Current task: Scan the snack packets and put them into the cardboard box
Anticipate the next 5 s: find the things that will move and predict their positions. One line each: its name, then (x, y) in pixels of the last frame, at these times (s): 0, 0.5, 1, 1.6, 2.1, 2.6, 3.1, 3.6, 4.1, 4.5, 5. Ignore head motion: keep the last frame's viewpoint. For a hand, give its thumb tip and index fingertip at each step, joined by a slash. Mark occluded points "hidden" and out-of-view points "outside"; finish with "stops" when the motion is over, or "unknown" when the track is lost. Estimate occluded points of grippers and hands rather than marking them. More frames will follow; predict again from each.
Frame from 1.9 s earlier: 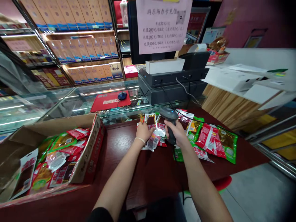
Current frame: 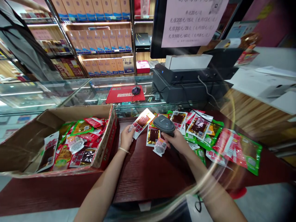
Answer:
handheld barcode scanner: (165, 128) (168, 127) (170, 122) (145, 122) (168, 123) (178, 123) (178, 123) (162, 128) (159, 132) (166, 128) (155, 128)
white packet of dark red snack: (142, 122) (141, 122) (131, 108) (82, 133) (90, 129) stops
small clear and orange snack packet: (160, 147) (160, 147) (160, 147) (160, 147) (160, 147) (161, 146) (154, 132) (138, 123) (138, 123) (139, 122) (86, 114)
left hand: (136, 128)/(136, 126) (135, 128)/(135, 126) (124, 120)/(123, 116) (73, 139)/(74, 133) (112, 136)/(116, 127) (165, 147)/(159, 139) (157, 136)/(155, 133) (140, 126)/(139, 123) (140, 125)/(138, 123) (139, 122)/(139, 119) (82, 118)/(83, 111)
right hand: (161, 133)/(166, 134) (163, 131)/(168, 131) (163, 124)/(166, 128) (139, 125)/(144, 131) (163, 124)/(166, 125) (174, 123)/(176, 124) (172, 124)/(174, 124) (160, 133)/(162, 127) (157, 137)/(158, 133) (160, 130)/(164, 132) (148, 129)/(152, 135)

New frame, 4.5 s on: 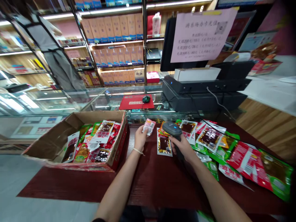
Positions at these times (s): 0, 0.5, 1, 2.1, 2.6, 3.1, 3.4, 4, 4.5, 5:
handheld barcode scanner: (174, 134) (163, 133) (140, 131) (185, 131) (181, 133) (175, 133) (174, 134) (169, 136) (174, 134) (147, 126)
small clear and orange snack packet: (148, 127) (106, 117) (107, 135) hidden hidden hidden hidden hidden hidden hidden
white packet of dark red snack: (164, 143) (164, 143) hidden (164, 143) (152, 139) (145, 127) (140, 129) (139, 129) (142, 122) (98, 112)
left hand: (149, 127)/(148, 125) (104, 120)/(105, 114) (100, 129)/(103, 125) (168, 144)/(160, 136) (150, 137)/(148, 140) (147, 131)/(146, 128) (147, 132)/(145, 130) (145, 132)/(143, 128) (145, 128)/(143, 127) (98, 123)/(93, 115)
right hand: (168, 136)/(172, 138) (157, 134)/(161, 139) (136, 135)/(140, 134) (181, 129)/(182, 134) (176, 132)/(178, 136) (171, 134)/(172, 136) (169, 136)/(172, 136) (165, 140)/(169, 142) (168, 135)/(172, 138) (142, 129)/(146, 131)

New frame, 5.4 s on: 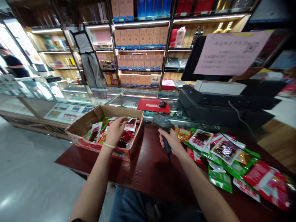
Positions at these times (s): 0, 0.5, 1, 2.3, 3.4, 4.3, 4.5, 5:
handheld barcode scanner: (164, 128) (206, 134) (243, 143) (187, 139) (197, 138) (177, 129) (186, 130) (218, 137)
white packet of dark red snack: (200, 139) (199, 140) (199, 140) (163, 134) (168, 125) (130, 128) stops
left hand: (125, 122)/(126, 118) (174, 130)/(176, 129) (205, 138)/(202, 133) (161, 133)/(160, 132) (164, 125)/(163, 123) (129, 120)/(131, 117) (142, 120)/(144, 119) (183, 132)/(183, 132)
right hand: (160, 129)/(162, 131) (200, 132)/(201, 135) (237, 139)/(239, 143) (185, 143)/(186, 138) (191, 137)/(191, 140) (172, 130)/(172, 133) (180, 131)/(181, 134) (211, 134)/(213, 138)

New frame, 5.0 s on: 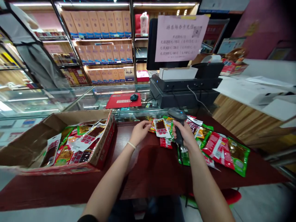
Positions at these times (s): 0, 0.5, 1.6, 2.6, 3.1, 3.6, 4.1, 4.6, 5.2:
handheld barcode scanner: (179, 122) (181, 123) (154, 133) (157, 130) (143, 127) (164, 121) (180, 121) (180, 121) (162, 128)
white packet of dark red snack: (161, 128) (161, 127) (135, 129) (94, 107) (95, 134) stops
red and yellow snack packet: (151, 125) (151, 125) (151, 125) (151, 125) (151, 125) (151, 125) (151, 125) (157, 123) (128, 124)
left hand: (150, 125)/(152, 124) (162, 133)/(156, 135) (130, 133)/(131, 132) (77, 121)/(74, 115) (73, 129)/(77, 125) (111, 125)/(114, 119) (145, 128)/(147, 126) (158, 128)/(154, 123) (128, 126)/(127, 124)
right hand: (173, 121)/(176, 124) (176, 122)/(179, 126) (151, 138)/(155, 137) (151, 132)/(155, 137) (138, 130)/(142, 136) (158, 123)/(162, 127) (174, 121)/(177, 123) (175, 121)/(177, 123) (157, 130)/(160, 131)

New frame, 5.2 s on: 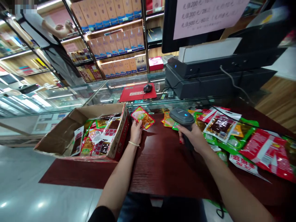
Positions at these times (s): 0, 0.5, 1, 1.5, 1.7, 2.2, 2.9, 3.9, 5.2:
handheld barcode scanner: (184, 124) (168, 133) (175, 126) (173, 129) (163, 129) (148, 130) (193, 120) (207, 118) (169, 132)
red and yellow snack packet: (142, 118) (138, 118) (142, 118) (117, 106) (92, 115) (107, 128) stops
small yellow and white snack packet: (187, 120) (187, 120) (187, 120) (187, 120) (187, 120) (187, 120) (187, 120) (178, 121) (144, 123)
left hand: (143, 121)/(141, 118) (140, 121)/(137, 118) (144, 121)/(140, 116) (109, 115)/(107, 110) (85, 123)/(83, 116) (87, 130)/(88, 125) (147, 121)/(150, 115) (178, 127)/(176, 123) (145, 125)/(144, 123)
right hand: (177, 125)/(181, 127) (165, 141)/(165, 130) (170, 131)/(175, 133) (166, 132)/(170, 137) (156, 134)/(160, 138) (141, 136)/(148, 139) (185, 122)/(190, 126) (199, 117)/(202, 120) (166, 137)/(167, 131)

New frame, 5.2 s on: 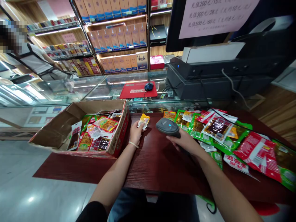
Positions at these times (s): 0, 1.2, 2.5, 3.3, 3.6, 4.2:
handheld barcode scanner: (169, 131) (177, 128) (214, 118) (177, 126) (169, 130) (170, 130)
green snack packet: (184, 120) (184, 120) (178, 122) (144, 121) stops
left hand: (145, 123)/(144, 121) (89, 117)/(90, 112) (184, 125)/(178, 119) (147, 125)/(145, 121) stops
right hand: (166, 136)/(167, 130) (171, 130)/(175, 135) (208, 115)/(209, 120) (171, 130)/(174, 129) (164, 139)/(167, 132) (165, 137)/(169, 136)

